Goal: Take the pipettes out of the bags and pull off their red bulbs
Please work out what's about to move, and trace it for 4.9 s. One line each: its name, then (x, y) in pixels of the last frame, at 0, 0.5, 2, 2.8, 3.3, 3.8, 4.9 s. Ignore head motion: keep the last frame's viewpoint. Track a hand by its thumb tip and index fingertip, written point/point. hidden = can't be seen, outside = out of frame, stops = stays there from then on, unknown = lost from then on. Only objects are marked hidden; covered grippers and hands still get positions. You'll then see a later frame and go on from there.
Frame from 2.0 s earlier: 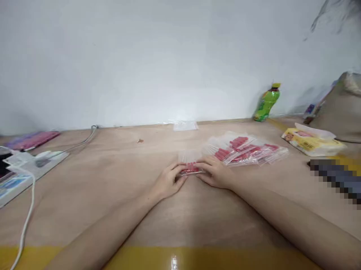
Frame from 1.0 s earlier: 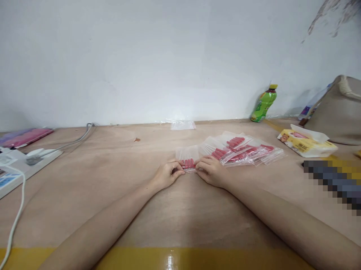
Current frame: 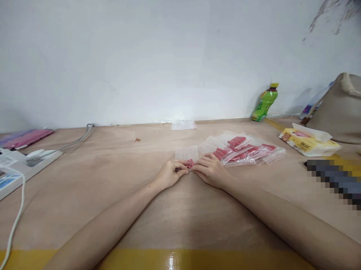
clear zip bag: (187, 158) (185, 159) (184, 173) (180, 165) (179, 164) (178, 165) (170, 160)
bunch of red-bulb pipettes: hidden hidden hidden hidden (184, 160) (185, 160) (192, 151)
left hand: (188, 171)/(190, 172) (188, 169)/(190, 172) (183, 170)/(187, 160) (179, 169)/(180, 159) (178, 167)/(178, 157) (176, 169)/(177, 156) (167, 164)/(168, 153)
right hand: (195, 169)/(192, 170) (193, 170)/(192, 174) (198, 173)/(201, 176) (192, 164)/(188, 158) (190, 170)/(186, 163) (186, 168)/(184, 163) (194, 150)/(194, 151)

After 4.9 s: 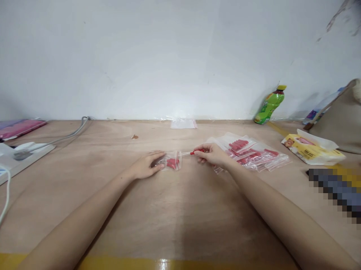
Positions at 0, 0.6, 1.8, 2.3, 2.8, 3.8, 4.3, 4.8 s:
clear zip bag: (169, 160) (153, 154) (159, 162) (157, 161) (151, 157) (117, 153) stops
clear zip bag: (214, 148) (214, 148) (214, 148) (214, 148) (214, 148) (214, 148) (212, 157) (201, 150)
bunch of red-bulb pipettes: (169, 162) (155, 155) hidden (167, 158) (181, 153) (172, 152) (180, 152) (180, 152)
left hand: (164, 165)/(166, 153) (156, 158)/(158, 149) (162, 162)/(166, 151) (161, 161)/(164, 149) (150, 157)/(152, 148) (138, 151)/(135, 144) (173, 161)/(172, 149) (180, 160)/(180, 147)
right hand: (194, 152)/(193, 152) (187, 161)/(192, 157) unknown

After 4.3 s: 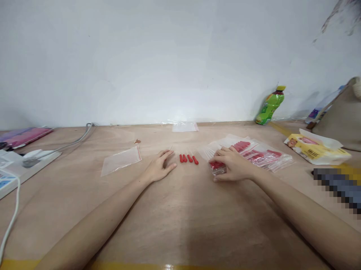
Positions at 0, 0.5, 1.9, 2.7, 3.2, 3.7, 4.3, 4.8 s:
clear zip bag: (214, 160) (203, 153) (205, 156) (209, 170) (208, 176) (205, 179) (203, 179) (198, 175)
left hand: (176, 165)/(174, 152) (182, 163)/(183, 150) unknown
right hand: (216, 179)/(209, 163) (209, 165)/(198, 160) (209, 171)/(209, 170) (196, 180)/(193, 165) (197, 175)/(190, 169) (192, 174)/(186, 178) (191, 174)/(185, 178) (192, 171)/(189, 173)

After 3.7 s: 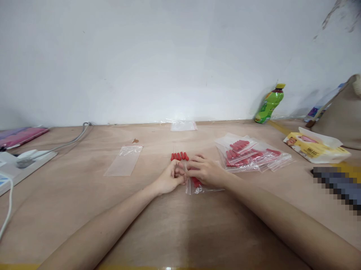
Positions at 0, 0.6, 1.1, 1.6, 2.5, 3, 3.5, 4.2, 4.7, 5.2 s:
clear zip bag: (203, 180) (201, 180) (197, 177) (196, 178) (197, 177) (197, 176) (198, 176) (195, 177) stops
bunch of red-bulb pipettes: hidden hidden hidden hidden hidden hidden (192, 176) (179, 170) (140, 142) (165, 152)
left hand: (189, 179)/(182, 169) (189, 177)/(181, 168) (188, 169)/(185, 176) (185, 175)/(182, 179) (179, 175)/(186, 176) (190, 184)/(189, 171) (188, 183)/(191, 173) (171, 171)/(171, 165) (136, 144)/(135, 141) (162, 159)/(167, 159)
right hand: (190, 174)/(185, 178) (190, 174)/(183, 178) (191, 171)/(187, 173) (190, 173)/(188, 176) (203, 183)/(202, 171) stops

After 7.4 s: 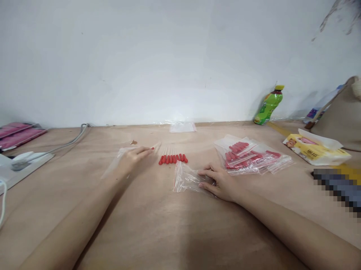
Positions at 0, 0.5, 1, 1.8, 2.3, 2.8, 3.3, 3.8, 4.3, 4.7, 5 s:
clear zip bag: (193, 179) (193, 179) (193, 180) (196, 183) (164, 148) (144, 152) (123, 157) stops
clear zip bag: (236, 146) (236, 146) (236, 146) (234, 146) (231, 147) (219, 150) (178, 186) (172, 185) stops
bunch of red-bulb pipettes: (153, 149) (157, 157) stops
left hand: (148, 154)/(152, 152) (155, 164)/(159, 161) (179, 173)/(185, 160) (183, 177)/(183, 168) (154, 152)/(150, 152) unknown
right hand: (201, 185)/(197, 175) (201, 184)/(197, 175) (200, 187)/(196, 175) (226, 154)/(227, 148) (241, 146)/(242, 147) (242, 138)/(241, 140) (196, 199)/(197, 201) (197, 186)/(191, 181) (192, 183)/(194, 184) (191, 184)/(191, 185) (192, 183)/(191, 186)

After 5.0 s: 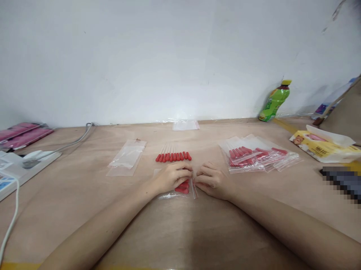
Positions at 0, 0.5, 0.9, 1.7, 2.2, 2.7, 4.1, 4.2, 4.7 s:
bunch of red-bulb pipettes: hidden hidden hidden hidden hidden (181, 179) (188, 177) (189, 177) (195, 180)
left hand: (189, 176)/(192, 179) (189, 176)/(192, 179) (189, 176)/(191, 179) (191, 180)/(190, 181) (183, 173)/(187, 173) (180, 192)/(185, 167) (178, 185)/(182, 171) stops
right hand: (196, 181)/(195, 184) (196, 182)/(195, 184) (195, 181)/(196, 184) (197, 182)/(194, 186) (197, 185)/(195, 187) (193, 181)/(190, 182) (192, 182)/(190, 177) (191, 187)/(190, 180) (200, 188)/(198, 180)

